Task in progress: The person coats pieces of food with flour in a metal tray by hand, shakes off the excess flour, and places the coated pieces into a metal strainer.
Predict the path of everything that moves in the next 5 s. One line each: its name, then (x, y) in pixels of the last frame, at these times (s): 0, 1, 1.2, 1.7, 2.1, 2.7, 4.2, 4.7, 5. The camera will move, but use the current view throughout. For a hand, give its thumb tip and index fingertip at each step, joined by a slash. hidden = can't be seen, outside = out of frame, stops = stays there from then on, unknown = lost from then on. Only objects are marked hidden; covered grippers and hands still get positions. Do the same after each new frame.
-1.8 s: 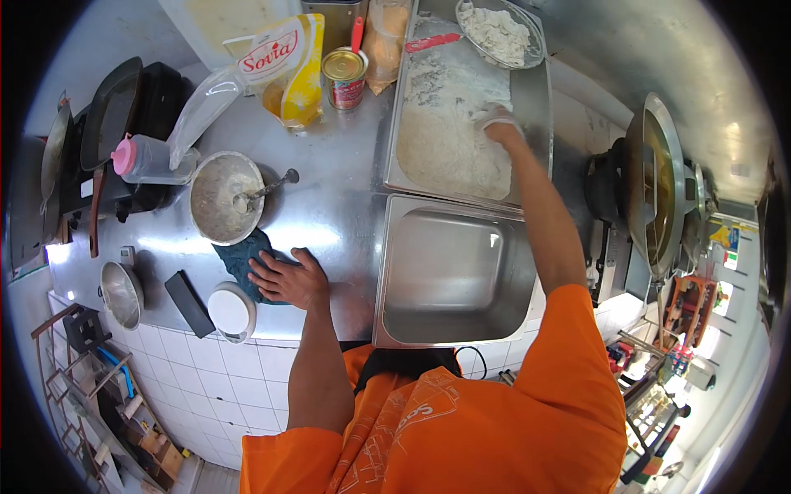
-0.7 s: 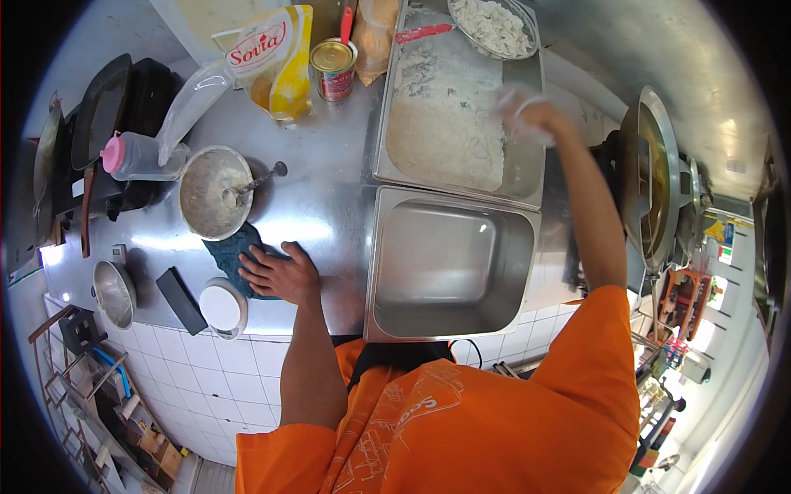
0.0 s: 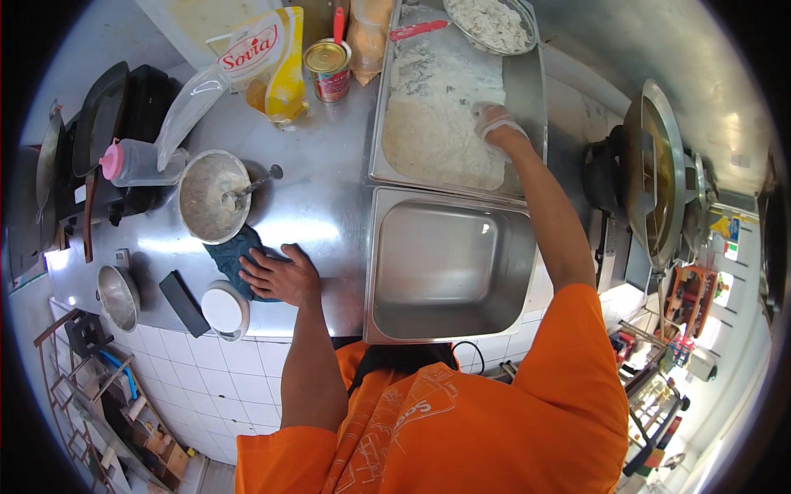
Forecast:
right hand: (480, 124)/(477, 112) (452, 157)/(473, 142) (436, 152)/(453, 129) (418, 175)/(413, 169) (437, 102)/(429, 94) (503, 36)/(498, 38) (423, 170)/(436, 144) (474, 102)/(468, 86) (436, 134)/(420, 117)

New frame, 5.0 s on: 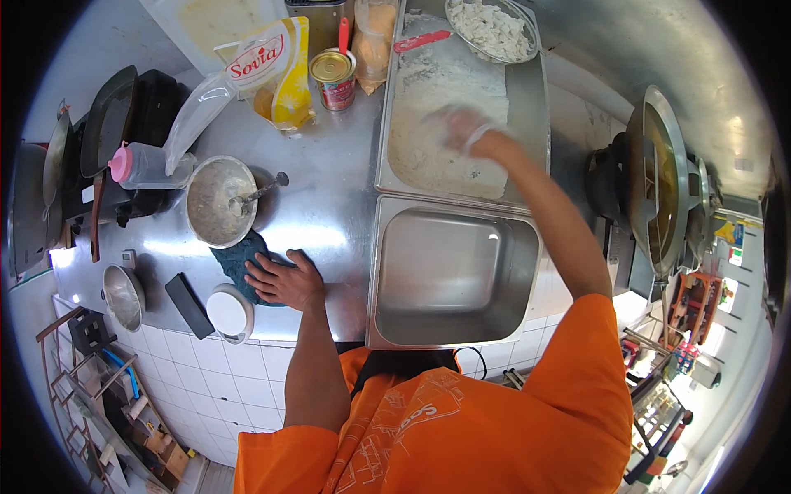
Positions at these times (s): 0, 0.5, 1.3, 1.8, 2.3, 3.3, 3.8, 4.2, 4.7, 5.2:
right hand: (445, 142)/(429, 125) (469, 123)/(476, 121) (519, 46)/(517, 51) (449, 96)/(455, 91) (400, 180)/(408, 183) (448, 177)/(446, 158) (427, 185)/(443, 178) (425, 139)/(429, 126) (464, 137)/(472, 121) (508, 96)/(476, 104)

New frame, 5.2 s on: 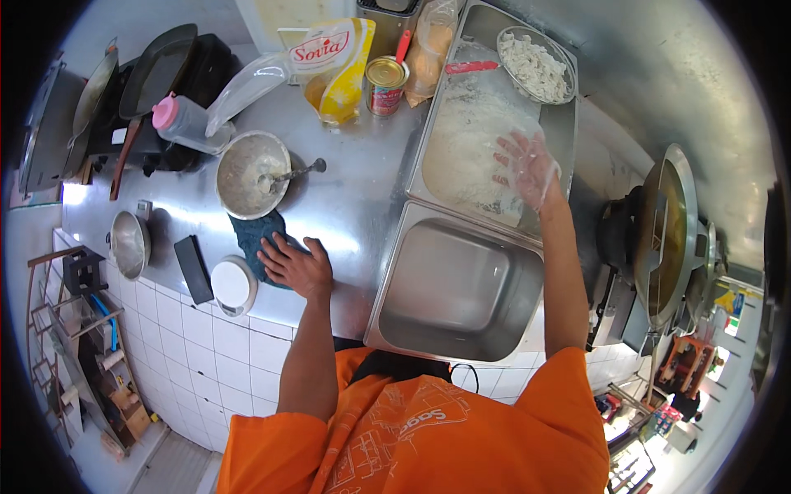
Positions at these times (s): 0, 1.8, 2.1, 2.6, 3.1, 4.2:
metal strainer with red handle: (535, 65) (531, 69) (545, 108) (538, 123) (532, 129) (527, 129)
left hand: (307, 240)/(273, 235) (295, 246)/(292, 250) (301, 239)/(299, 244) (256, 310)/(269, 306) (267, 365)/(279, 380) (280, 351)/(286, 355)
right hand: (540, 132)/(508, 134) (482, 89)/(480, 95) (519, 149)/(518, 163) (512, 170)/(509, 186) (506, 178)/(501, 183) (498, 193)/(490, 203)

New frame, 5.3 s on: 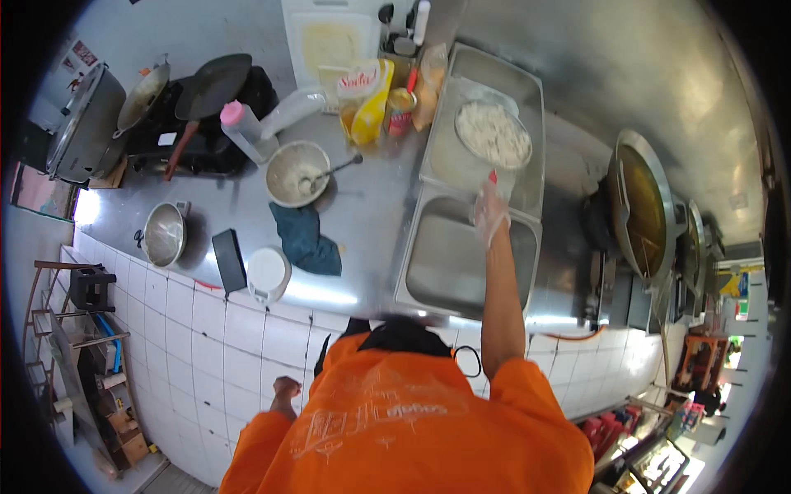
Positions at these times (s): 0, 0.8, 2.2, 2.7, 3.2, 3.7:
metal strainer with red handle: (493, 135) (481, 149) (490, 144) (491, 150) (492, 151) (493, 157)
left hand: (300, 389)/(296, 391) (301, 372)/(305, 380) (304, 372)/(308, 377) (306, 368)/(310, 370) stops
right hand: (492, 192)/(484, 193) (482, 195)/(473, 194) (482, 209)/(479, 217) (480, 202)/(481, 214) stops

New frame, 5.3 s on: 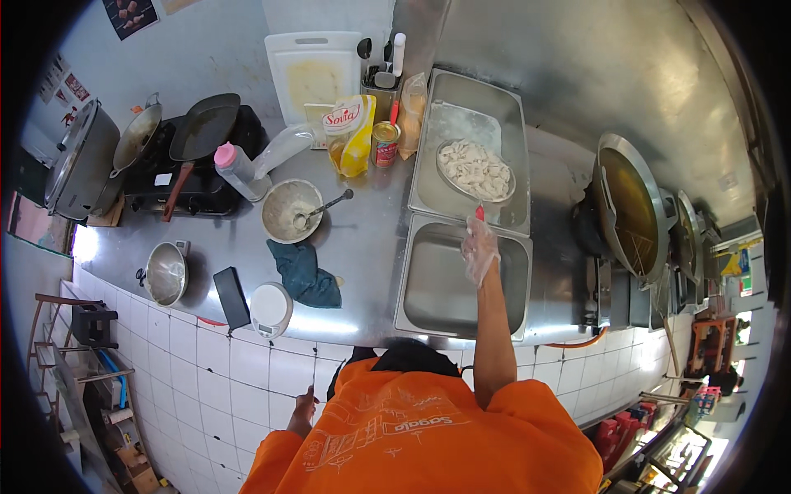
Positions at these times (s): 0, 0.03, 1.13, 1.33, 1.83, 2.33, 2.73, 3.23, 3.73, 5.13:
metal strainer with red handle: (476, 172) (478, 169) (474, 168) (487, 158) (474, 132) (466, 146) (482, 141) (482, 97) (480, 95) (610, 441)
left hand: (311, 382)/(317, 401) (311, 382)/(317, 401) (416, 254)/(414, 267) (453, 187)/(447, 225) (491, 167)/(481, 199) (462, 174)/(460, 191) (471, 166)/(465, 177) (472, 110)/(460, 128) (474, 102)/(453, 125) (601, 438)/(588, 439)
right hand: (470, 224)/(472, 232) (472, 224)/(473, 233) (448, 197)/(441, 207) (445, 195)/(439, 197) (478, 170)/(468, 169) (442, 205)/(437, 195) (449, 193)/(445, 198) (462, 172)/(461, 174) (470, 170)/(474, 167) (621, 453)/(622, 451)

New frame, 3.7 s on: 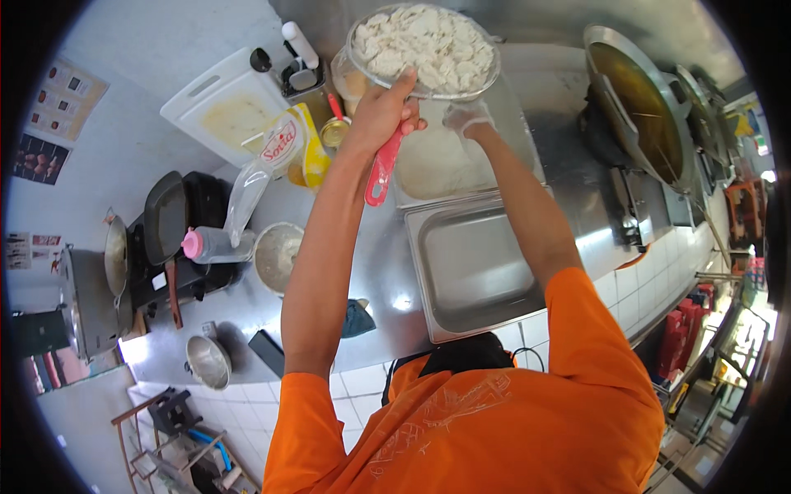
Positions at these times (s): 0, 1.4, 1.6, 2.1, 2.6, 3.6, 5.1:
metal strainer with red handle: (423, 52) (679, 362) (696, 353) (712, 342) (733, 298) hidden hidden
left hand: (420, 63)/(406, 106) (670, 363)/(658, 368) (689, 354)/(680, 358) (716, 343)/(711, 342) (739, 288)/(735, 295) (737, 201)/(732, 203) (732, 154)/(731, 156)
right hand: (453, 122)/(457, 117) (692, 370)/(692, 367) (685, 375)/(683, 367) (703, 351)/(701, 344) (732, 310)/(732, 300) unknown

